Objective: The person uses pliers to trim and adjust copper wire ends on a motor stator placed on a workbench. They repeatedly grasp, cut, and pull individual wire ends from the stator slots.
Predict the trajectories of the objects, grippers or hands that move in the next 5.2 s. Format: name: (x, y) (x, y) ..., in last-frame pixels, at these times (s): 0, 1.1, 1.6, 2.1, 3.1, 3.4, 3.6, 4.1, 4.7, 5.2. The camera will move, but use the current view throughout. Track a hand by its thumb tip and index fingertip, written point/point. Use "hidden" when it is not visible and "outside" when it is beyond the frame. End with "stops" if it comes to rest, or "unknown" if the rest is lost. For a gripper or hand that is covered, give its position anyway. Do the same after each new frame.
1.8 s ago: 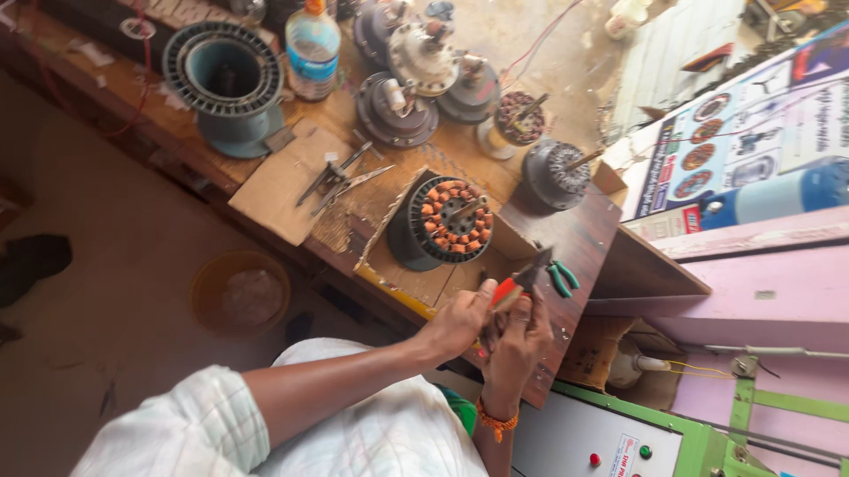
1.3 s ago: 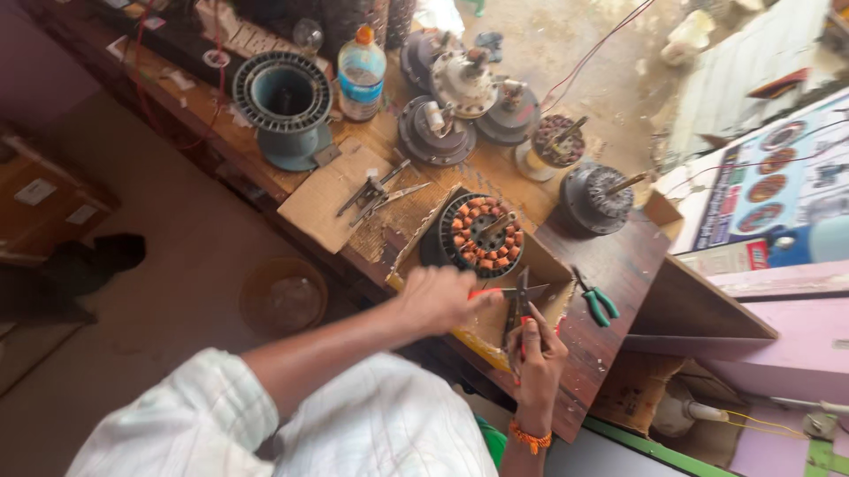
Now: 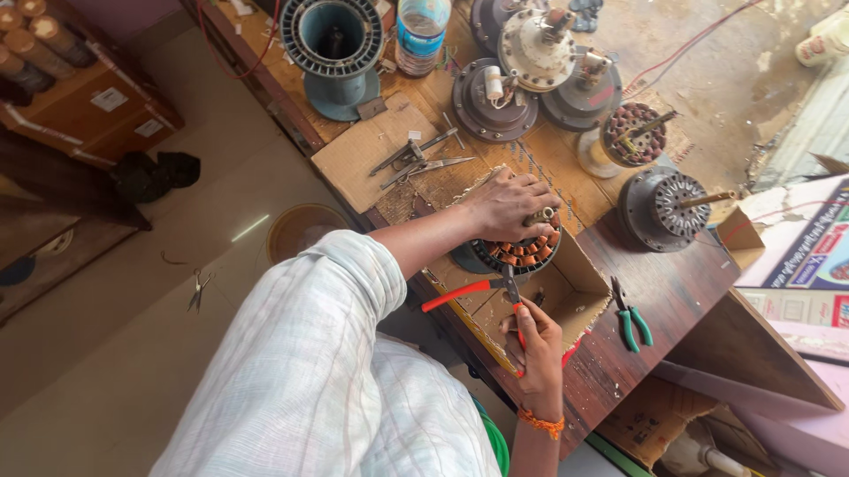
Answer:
left hand: (552, 234)/(558, 203) (548, 232)/(557, 205) (562, 238)/(576, 192) (453, 386)/(469, 358) (427, 304)/(417, 298) (475, 332)/(468, 332) (430, 299)/(417, 290) (452, 349)/(453, 349) (564, 233)/(567, 180) (564, 224)/(560, 197)
right hand: (524, 310)/(510, 297) (519, 306)/(520, 296) (521, 304)/(518, 291) (520, 300)/(517, 287) (528, 304)/(517, 284) (525, 304)/(520, 286) (522, 309)/(519, 288) (503, 309)/(468, 297) (484, 315)/(463, 305) (475, 295)/(457, 292)

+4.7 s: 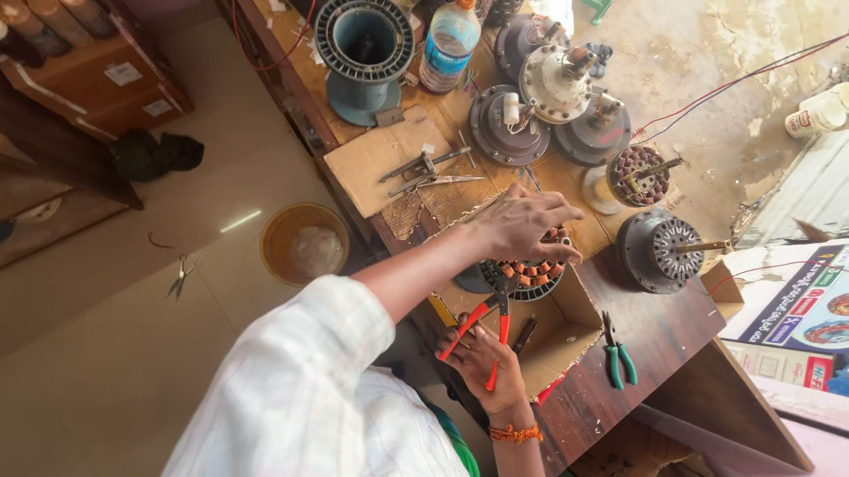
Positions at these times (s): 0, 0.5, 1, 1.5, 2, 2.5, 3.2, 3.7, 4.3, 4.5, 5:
red-handled cutting pliers: (494, 315) (491, 308) (496, 315) (507, 321) (520, 366) (579, 425) (601, 408) (624, 402) (624, 402) (626, 409) (642, 434)
left hand: (577, 264)/(583, 212) (574, 255)/(571, 228) (577, 260)/(574, 230) (573, 260)/(572, 234) (572, 263)/(573, 251) (571, 273)/(601, 219) (591, 407)/(579, 429) (612, 430)/(577, 411) (610, 427)/(582, 416) (610, 423)/(585, 422) (628, 424)/(599, 423)
right hand: (484, 336)/(463, 324) (478, 315)/(460, 310) (473, 322)/(475, 335) (492, 337)/(490, 342) (512, 383)/(515, 383) (601, 443)/(570, 416) (627, 423)/(593, 384) (627, 423)/(587, 391) (640, 422)/(598, 396) (643, 427)/(598, 402) (650, 454)/(605, 436)

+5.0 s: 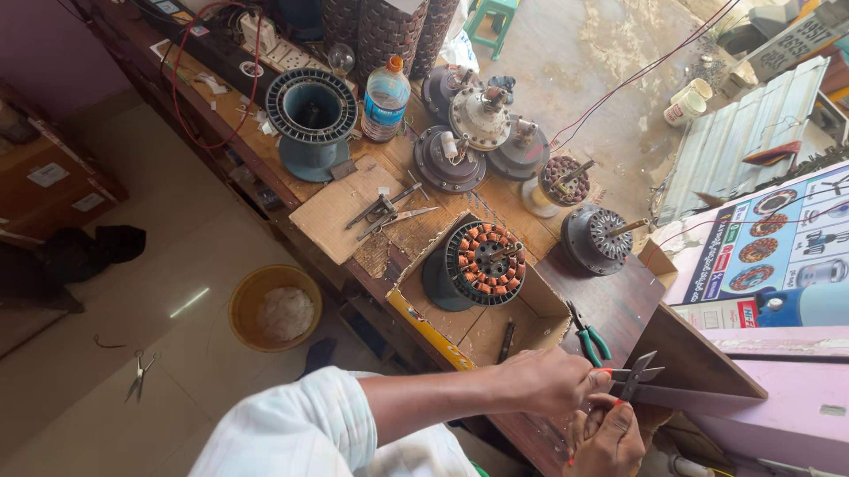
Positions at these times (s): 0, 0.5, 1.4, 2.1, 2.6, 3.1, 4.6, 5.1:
red-handled cutting pliers: (621, 390) (614, 401) (630, 421) (651, 469) outside outside (572, 425) (468, 343)
left hand: (607, 381)/(585, 391) (604, 389)/(581, 406) (625, 402)/(598, 426) (648, 447)/(616, 471) (635, 466)/outside outside (574, 414)/(592, 378) (518, 201)/(499, 208)
right hand: (632, 406)/(593, 403) (626, 417)/(587, 406) (640, 432)/(607, 417) outside/(616, 466) outside outside (593, 444)/(588, 421) (488, 355)/(478, 339)

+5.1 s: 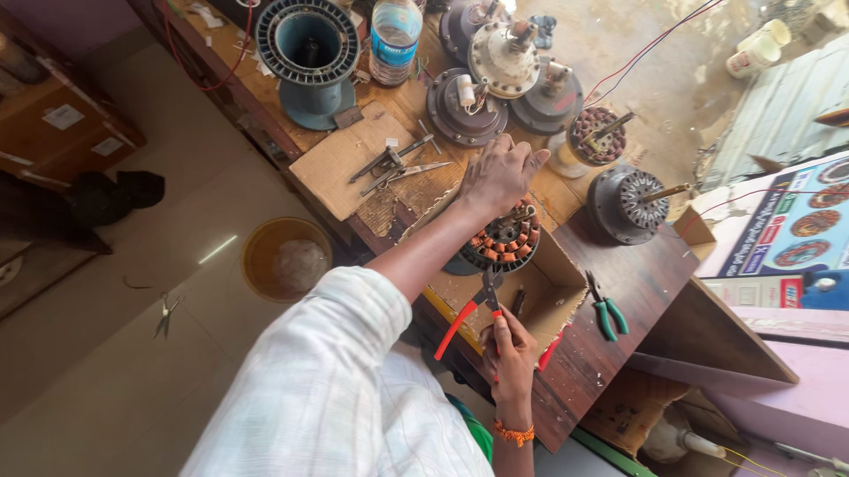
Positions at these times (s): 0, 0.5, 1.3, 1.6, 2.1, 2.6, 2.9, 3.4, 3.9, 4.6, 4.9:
red-handled cutting pliers: (482, 305) (490, 289) (484, 277) (489, 272) (487, 270) (486, 272) (483, 281) (494, 287) stops
left hand: (547, 151)/(525, 159) (524, 171)/(513, 169) (518, 172)/(507, 169) (520, 171)/(511, 166) (521, 174)/(512, 167) (530, 179)/(518, 172) (501, 155)/(494, 158) (444, 339)/(445, 335) (462, 344)/(461, 343) (549, 220)/(541, 188) (544, 221)/(540, 189)
right hand: (501, 319)/(493, 302) (510, 301)/(500, 285) (498, 289)/(493, 283) (508, 284)/(497, 279) (497, 283)/(495, 281) (502, 286)/(494, 282) (508, 290)/(491, 280) (514, 301)/(502, 288) (495, 299)/(457, 304) (492, 309)/(476, 315) (484, 307)/(478, 312)

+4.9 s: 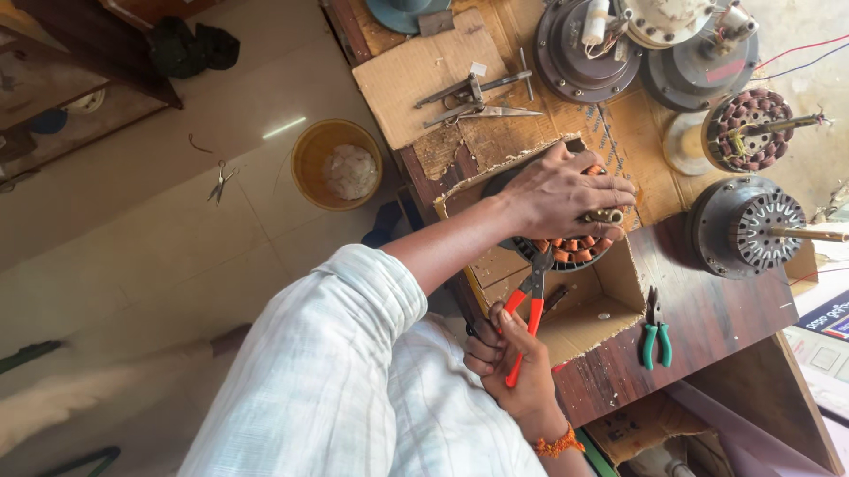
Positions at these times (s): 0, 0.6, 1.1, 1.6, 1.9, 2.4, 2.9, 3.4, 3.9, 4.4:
red-handled cutting pliers: (528, 298) (531, 296) (525, 318) (606, 338) (585, 334) (537, 301) (531, 290) (536, 284) (527, 282) (524, 289)
left hand: (617, 241)/(629, 196) (613, 233)/(627, 205) (610, 231)/(623, 201) (596, 258)/(595, 208) (565, 332)/(551, 342) (512, 295)/(491, 297) (517, 276)/(505, 262) (480, 292)/(474, 277) (482, 301)/(475, 298) (498, 321)/(481, 316)
right hand: (506, 314)/(497, 315) (526, 323)/(530, 298) (522, 326)/(506, 317) (627, 358)/(599, 322) (598, 354)/(570, 342) (543, 326)/(542, 301) (531, 303)/(525, 279) (555, 311)/(542, 281) (536, 298)/(532, 275) (536, 295)/(494, 287)

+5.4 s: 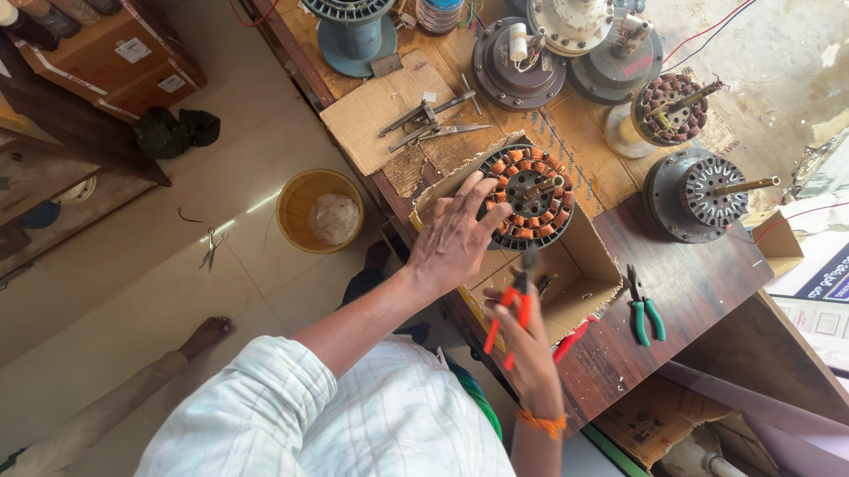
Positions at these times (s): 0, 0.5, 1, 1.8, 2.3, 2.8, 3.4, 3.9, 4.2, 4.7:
red-handled cutting pliers: (515, 302) (565, 352) (562, 354) (566, 353) (558, 350) (566, 359) (576, 384) (572, 387) (572, 388) (569, 402)
left hand: (485, 236)/(506, 207) (497, 225)/(513, 215) (488, 221)/(499, 217) (493, 219)/(497, 203) (498, 221)/(500, 202) (499, 219)/(492, 206) (501, 213)/(499, 197) (505, 198)/(495, 204) (502, 220)/(497, 207) (505, 211)/(498, 205)
right hand: (501, 308)/(511, 271) (569, 342)/(569, 323) (569, 342)/(566, 323) (572, 348)/(568, 328) (570, 339)/(561, 319) (574, 355)/(569, 336) (590, 372)/(584, 355) (583, 372)/(578, 357) (594, 378)/(581, 368) (588, 389)/(562, 384)

